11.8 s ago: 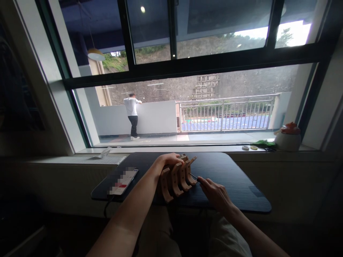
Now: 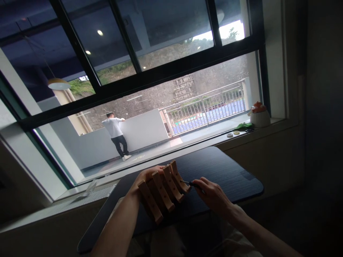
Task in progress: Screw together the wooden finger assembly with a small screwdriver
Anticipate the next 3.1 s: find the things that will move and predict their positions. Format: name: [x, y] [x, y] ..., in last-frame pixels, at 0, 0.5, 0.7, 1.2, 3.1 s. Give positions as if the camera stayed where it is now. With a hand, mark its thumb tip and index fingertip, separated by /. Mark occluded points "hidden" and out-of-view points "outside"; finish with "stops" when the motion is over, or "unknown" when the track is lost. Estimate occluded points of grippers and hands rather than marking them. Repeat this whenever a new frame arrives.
small black-handled screwdriver: [192, 184] [189, 178] [187, 178] [186, 176] [189, 187]
right hand: [198, 188]/[192, 183] [194, 182]/[188, 178] [196, 182]/[187, 182] [193, 177]/[188, 180] [189, 190]/[190, 187]

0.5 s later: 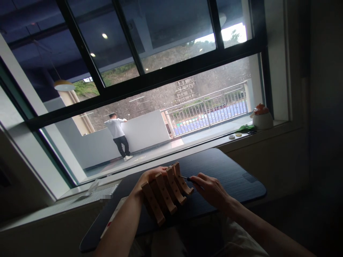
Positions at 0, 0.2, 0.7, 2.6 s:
small black-handled screwdriver: [190, 179] [189, 179] [188, 177] [190, 188]
right hand: [196, 183]/[190, 179] [197, 183]/[189, 183] [195, 178]/[190, 181] [191, 191]/[191, 189]

